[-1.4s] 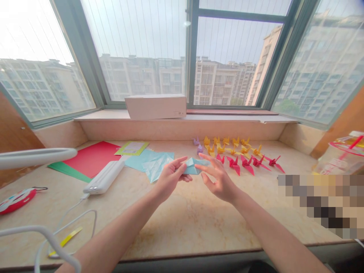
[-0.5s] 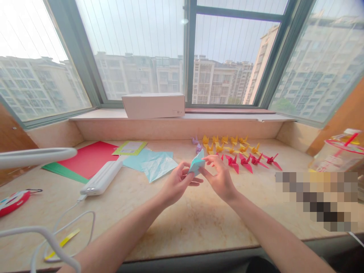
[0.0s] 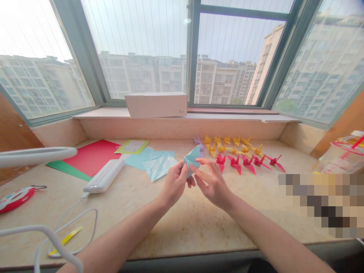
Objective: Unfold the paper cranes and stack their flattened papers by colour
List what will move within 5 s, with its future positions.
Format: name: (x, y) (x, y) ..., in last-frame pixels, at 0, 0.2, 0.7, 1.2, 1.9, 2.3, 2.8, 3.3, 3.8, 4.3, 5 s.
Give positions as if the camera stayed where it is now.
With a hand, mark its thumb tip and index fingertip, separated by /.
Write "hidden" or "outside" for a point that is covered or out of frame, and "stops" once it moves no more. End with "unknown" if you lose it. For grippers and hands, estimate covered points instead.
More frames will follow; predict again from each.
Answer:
light blue paper crane: (192, 159) (191, 160) (193, 166) (194, 162) (198, 164) (192, 165) (193, 163) (197, 163) (195, 163) (199, 170) (196, 180)
left hand: (191, 162)/(193, 171) (187, 159)/(192, 171) (194, 166)/(198, 176) (193, 165)/(196, 175) (203, 176)/(200, 182) (192, 164)/(200, 170) (192, 165)/(195, 174) (191, 165)/(202, 173) (196, 167)/(201, 163) (196, 170)/(201, 165) (196, 168)/(205, 174)
right hand: (199, 176)/(190, 167) (198, 177)/(189, 167) (199, 176)/(193, 170) (198, 170)/(200, 166) (205, 166)/(202, 163) (207, 170)/(197, 165) (197, 180)/(189, 180) (201, 176)/(199, 177) (202, 170)/(202, 167) (200, 170)/(203, 161) (201, 173)/(199, 173)

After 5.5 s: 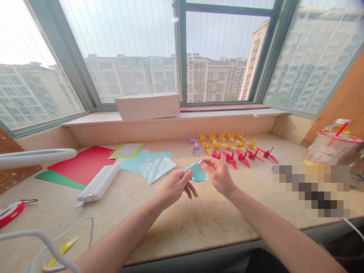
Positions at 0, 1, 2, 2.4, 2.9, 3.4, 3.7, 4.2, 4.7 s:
light blue paper crane: (197, 172) (190, 170) (185, 172) (187, 167) (189, 165) (187, 163) (188, 162) (188, 164) (193, 159)
left hand: (196, 170)/(198, 181) (191, 170)/(193, 173) (187, 169)/(189, 166) (182, 164)/(189, 160) (180, 164)/(185, 155) (176, 160)/(182, 155) (173, 157)/(181, 158) (178, 158)/(180, 165) (183, 161)/(185, 167)
right hand: (201, 163)/(198, 164) (198, 169)/(196, 163) (196, 173)/(188, 167) (200, 171)/(191, 166) (203, 168)/(195, 164) (196, 170)/(193, 165) (198, 169)/(195, 164) (197, 170)/(194, 166) (202, 162)/(203, 147)

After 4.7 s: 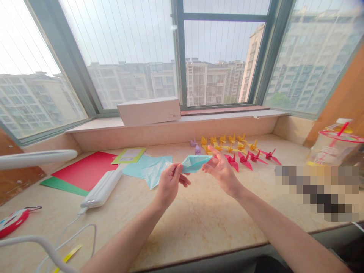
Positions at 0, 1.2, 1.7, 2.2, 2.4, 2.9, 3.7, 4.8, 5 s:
light blue paper crane: (195, 163) (186, 167) (191, 175) (193, 168) (192, 168) (192, 172) (190, 177) (186, 175) (185, 175)
left hand: (185, 165)/(187, 171) (181, 163)/(192, 171) (196, 174)/(200, 174) (193, 172)/(188, 166) (191, 170)/(184, 167) (195, 175)/(187, 163) (197, 177)/(200, 175) (189, 170)/(194, 173) (189, 169)/(192, 172)
right hand: (204, 166)/(204, 151) (201, 173)/(196, 169) (198, 175)/(196, 170) (201, 169)/(200, 163) (200, 170)/(199, 164) (198, 172)/(199, 171) (199, 174)/(195, 169) (194, 184)/(188, 177) (194, 182)/(188, 179)

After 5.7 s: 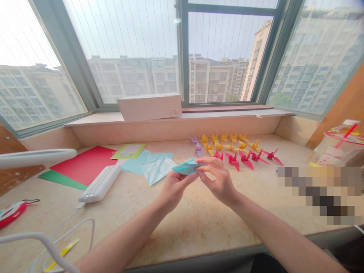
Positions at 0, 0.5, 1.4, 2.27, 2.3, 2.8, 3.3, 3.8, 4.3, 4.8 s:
light blue paper crane: (187, 167) (188, 166) (189, 168) (188, 168) (188, 168) (192, 169) (194, 177) (192, 164) (199, 167) (194, 169)
left hand: (197, 175)/(200, 169) (198, 174)/(201, 167) (196, 171)/(199, 168) (196, 173)/(200, 171) (196, 173)/(200, 170) (195, 171)/(189, 157) (193, 175)/(196, 173) (187, 164)/(182, 161) (196, 172)/(199, 175) (196, 171)/(196, 172)
right hand: (200, 172)/(196, 173) (200, 171)/(197, 172) (199, 170)/(198, 168) (197, 176)/(194, 176) (197, 176)/(193, 176) (201, 170)/(196, 169) (198, 173)/(192, 174) (197, 170)/(199, 156) (199, 167)/(197, 166) (199, 167)/(199, 167)

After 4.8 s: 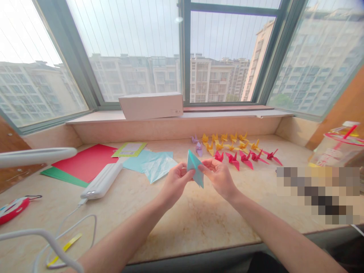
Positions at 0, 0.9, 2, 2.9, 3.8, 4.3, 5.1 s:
left hand: (197, 170)/(197, 170) (196, 168)/(200, 170) (196, 168)/(192, 170) (195, 167)/(194, 170) (198, 170)/(194, 173) (195, 166)/(193, 171) (195, 168)/(192, 176)
right hand: (199, 165)/(199, 165) (199, 174)/(192, 171) (203, 164)/(203, 164) (199, 168)/(197, 167) (196, 169)/(197, 164) (197, 168)/(191, 167) (197, 172)/(191, 170)

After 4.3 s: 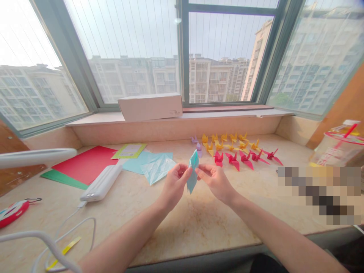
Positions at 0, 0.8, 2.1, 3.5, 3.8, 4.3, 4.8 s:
light blue paper crane: (193, 171) (191, 170) (194, 167) (194, 168) (193, 166) (197, 171) (194, 161)
left hand: (194, 168)/(193, 173) (194, 170)/(191, 177) (195, 171)/(196, 170) (195, 172)/(194, 170) (194, 170)/(187, 159) (195, 173)/(195, 171) (196, 172)/(197, 174)
right hand: (196, 170)/(190, 169) (197, 173)/(191, 171) (198, 168)/(202, 157) (197, 172)/(199, 168) (198, 171)/(201, 163) (200, 170)/(198, 170) (198, 171)/(197, 172)

